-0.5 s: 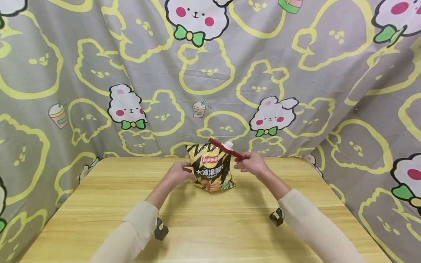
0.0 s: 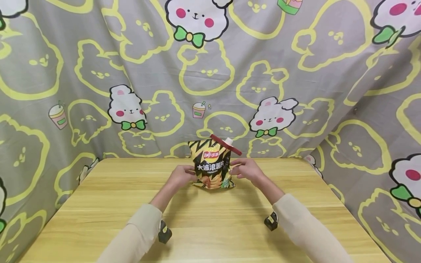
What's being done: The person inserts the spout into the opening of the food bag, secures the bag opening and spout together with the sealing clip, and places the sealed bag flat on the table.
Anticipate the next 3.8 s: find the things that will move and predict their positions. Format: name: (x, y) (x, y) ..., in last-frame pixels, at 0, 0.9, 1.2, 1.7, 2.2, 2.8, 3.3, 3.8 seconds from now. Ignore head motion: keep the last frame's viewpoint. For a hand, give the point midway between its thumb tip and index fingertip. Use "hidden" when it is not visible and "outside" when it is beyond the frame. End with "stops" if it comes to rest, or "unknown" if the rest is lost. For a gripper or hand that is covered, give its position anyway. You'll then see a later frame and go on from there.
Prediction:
black and yellow chip bag: (212, 165) (211, 167) (212, 167) (213, 169) (213, 173) (212, 180) (212, 184) (213, 185)
red sealing clip with white spout: (226, 145) (226, 146) (226, 145) (226, 146) (225, 153) (223, 163) (223, 167) (223, 169)
left hand: (197, 176) (199, 177) (198, 177) (198, 176) (198, 179) (197, 183) stops
right hand: (230, 169) (229, 173) (229, 173) (230, 175) (229, 178) (228, 184) (228, 187) (230, 188)

